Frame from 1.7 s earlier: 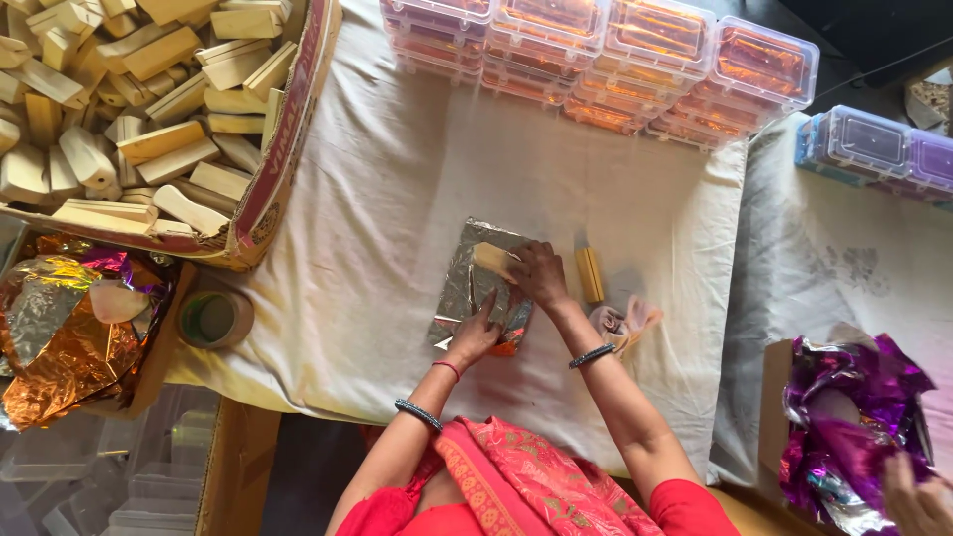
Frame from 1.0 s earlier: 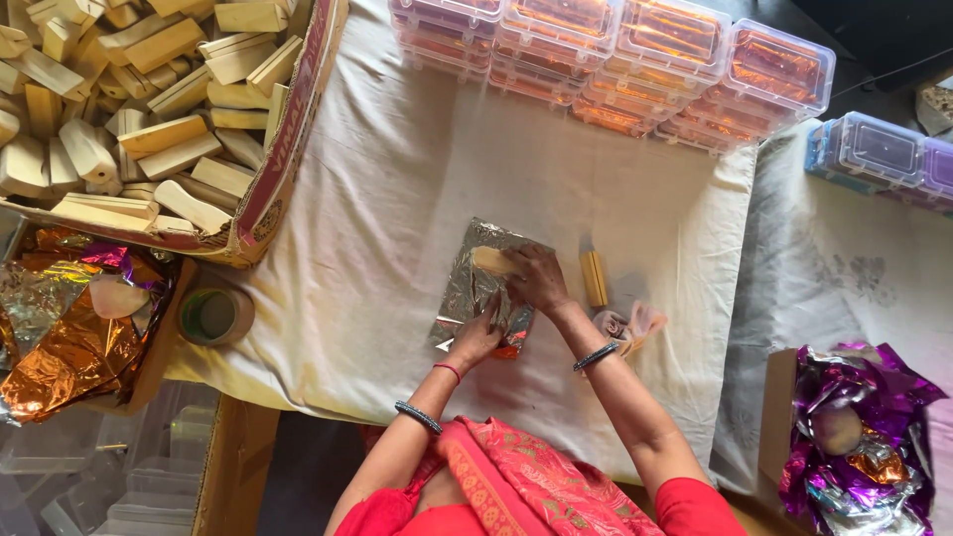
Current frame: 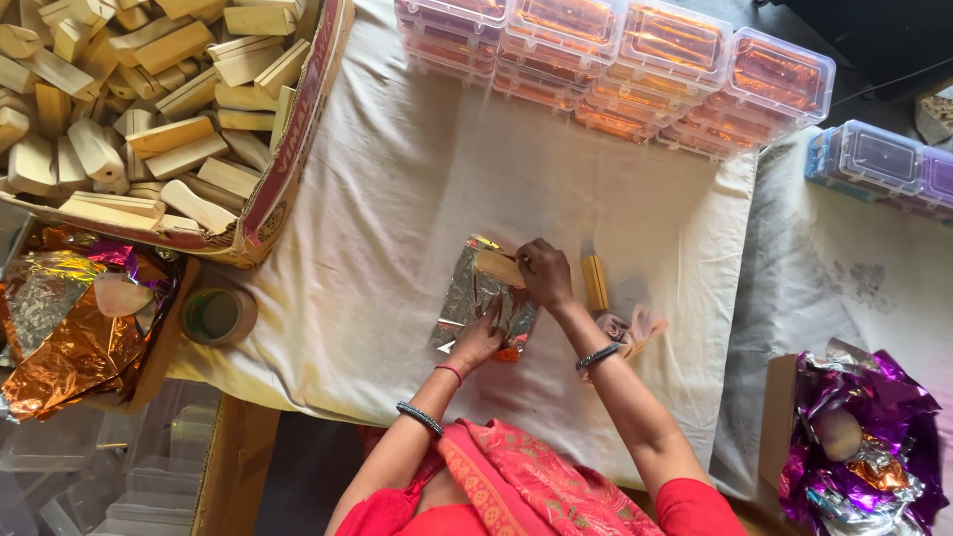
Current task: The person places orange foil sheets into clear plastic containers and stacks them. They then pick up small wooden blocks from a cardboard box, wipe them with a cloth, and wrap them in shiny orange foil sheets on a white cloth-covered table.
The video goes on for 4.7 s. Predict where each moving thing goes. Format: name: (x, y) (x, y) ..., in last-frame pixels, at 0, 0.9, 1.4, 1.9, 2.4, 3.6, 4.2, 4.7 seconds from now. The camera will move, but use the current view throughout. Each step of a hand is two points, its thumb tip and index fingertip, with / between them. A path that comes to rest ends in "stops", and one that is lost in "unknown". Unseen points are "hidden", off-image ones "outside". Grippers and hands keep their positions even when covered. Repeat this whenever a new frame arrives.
orange and silver foil sheet: (485, 295) (480, 291) (505, 294) (515, 296) (510, 292) (499, 288) (504, 294) (508, 292)
left hand: (504, 328)/(497, 290) (503, 329)/(505, 306) (501, 272)/(507, 250) (503, 282)/(504, 259) (506, 294)/(511, 270) (497, 311)/(481, 278) (493, 278)/(501, 260) (495, 274)/(492, 270)
right hand: (518, 261)/(519, 255) (511, 302)/(508, 282) (517, 309)/(512, 283) (549, 287)/(552, 275) (520, 285)/(526, 264) (519, 292)/(522, 270) (524, 290)/(523, 269) (535, 283)/(541, 263)

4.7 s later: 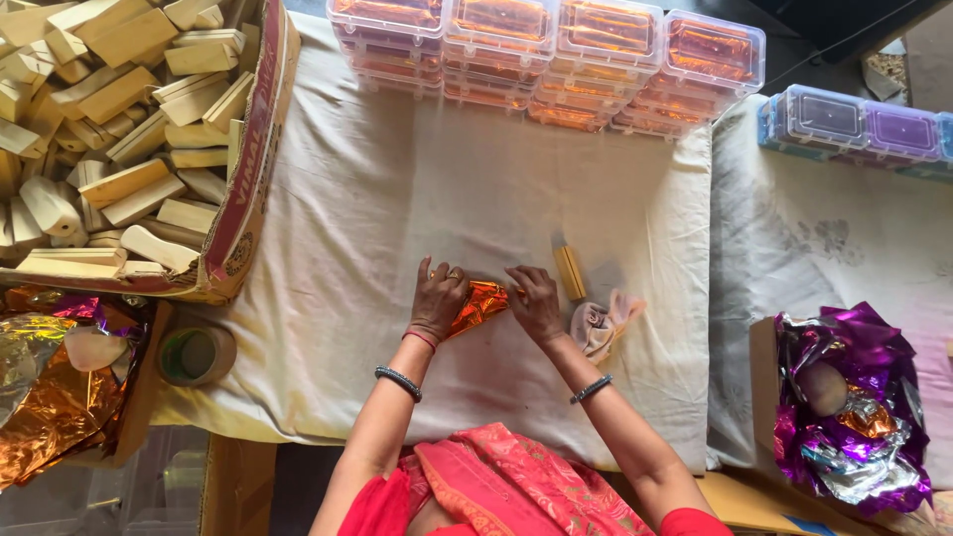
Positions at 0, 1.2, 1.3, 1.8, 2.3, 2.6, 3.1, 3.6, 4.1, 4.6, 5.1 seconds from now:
orange and silver foil sheet: (478, 302) (465, 297) (465, 298) (462, 310) (457, 310) (462, 294) stops
left hand: (464, 287)/(460, 283) (475, 325)/(462, 301) (477, 323)/(464, 302) (476, 352)/(479, 343) (491, 362)/(496, 345) (491, 354)/(497, 336) (496, 376)/(499, 333) (494, 380)/(510, 348) (495, 378)/(503, 330) stops
right hand: (503, 290)/(505, 269) (483, 293)/(482, 283) (483, 293)/(483, 283) (483, 294)/(482, 282) (478, 303)/(478, 276) (480, 290)/(484, 264) (478, 291)/(483, 263) (486, 284)/(491, 267) (485, 290)/(487, 270) (483, 293)/(480, 276) (482, 303)/(478, 284)

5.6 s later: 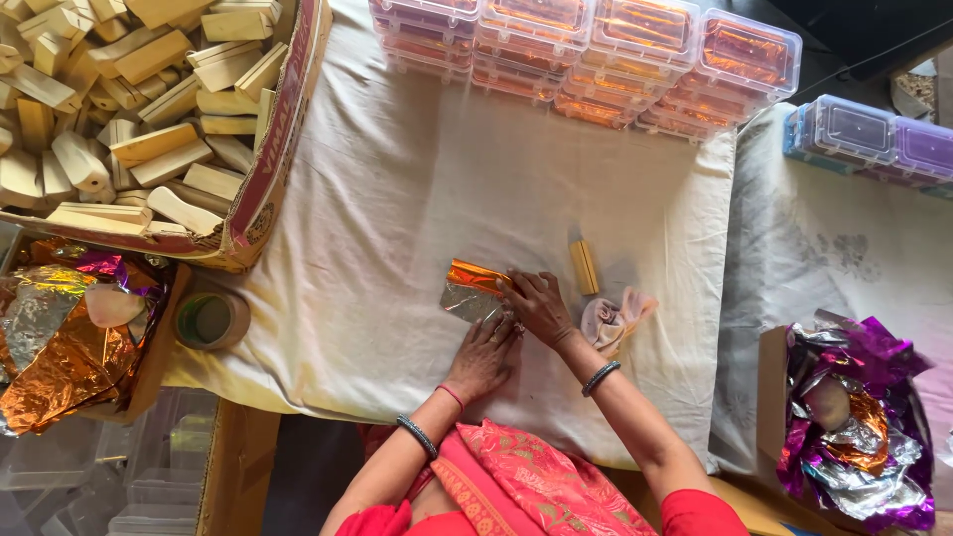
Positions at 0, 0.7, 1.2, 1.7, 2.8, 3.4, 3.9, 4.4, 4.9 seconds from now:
orange and silver foil sheet: (476, 286) (480, 285) (482, 286) (480, 285) (510, 275) (517, 282) stops
left hand: (511, 373)/(519, 327) (512, 372)/(519, 327) (514, 371)/(519, 329) (515, 372)/(519, 328) (509, 365)/(519, 326) (498, 285)/(507, 261) (491, 278)/(506, 252) (503, 276)/(508, 258) (502, 279)/(506, 253)
right hand: (510, 301)/(500, 279) (509, 300)/(510, 273) (509, 303)/(512, 273) (509, 301)/(512, 278) (533, 290)/(532, 269) (531, 295)/(531, 282) (538, 305)/(546, 283) (543, 299)/(550, 280) (543, 285)/(549, 270)

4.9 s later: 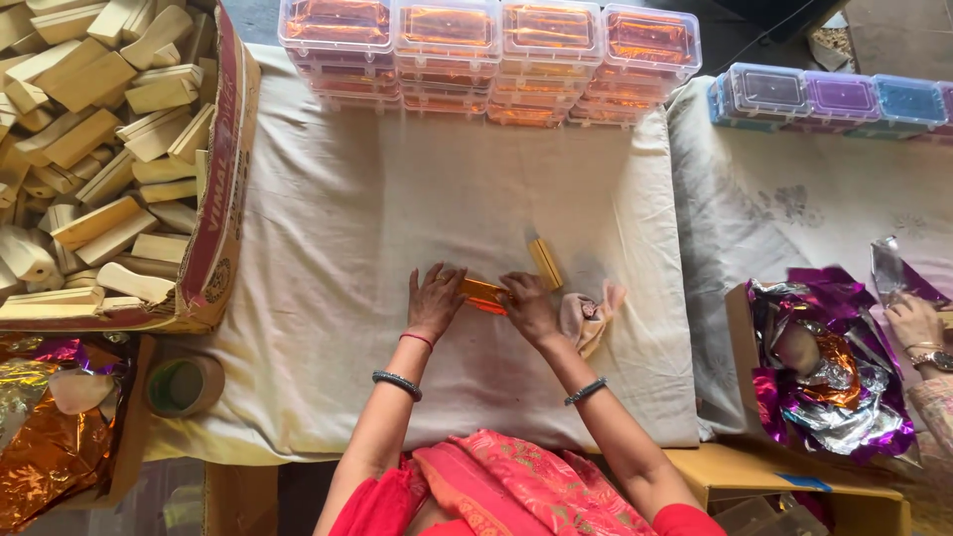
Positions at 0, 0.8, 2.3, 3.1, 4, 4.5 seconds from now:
orange and silver foil sheet: (484, 295) (478, 270) (561, 199) stops
left hand: (465, 297)/(464, 271) (457, 359)/(447, 328) (455, 367)/(450, 342) (452, 369)/(447, 342) (140, 287)/(152, 281) outside
right hand: (503, 294)/(506, 278) (499, 291)/(501, 277) (562, 267)/(585, 244) (555, 308)/(586, 282) (577, 314)/(589, 300) (582, 313)/(593, 304)

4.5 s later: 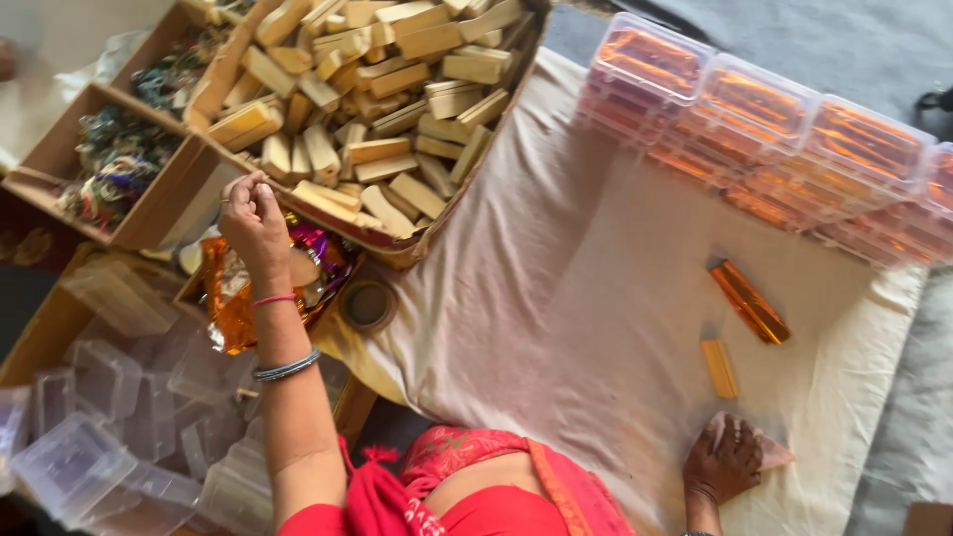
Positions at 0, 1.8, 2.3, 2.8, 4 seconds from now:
orange and silver foil sheet: (235, 302) hidden (527, 274) (631, 357) (626, 366)
pale pink wiping cloth: (740, 448) (785, 462) (768, 457) (766, 458) (754, 456)
right hand: (712, 422)/(728, 419) (724, 440)/(745, 431) (717, 434)/(736, 425) (701, 429)/(736, 421) (648, 403)/(660, 388)

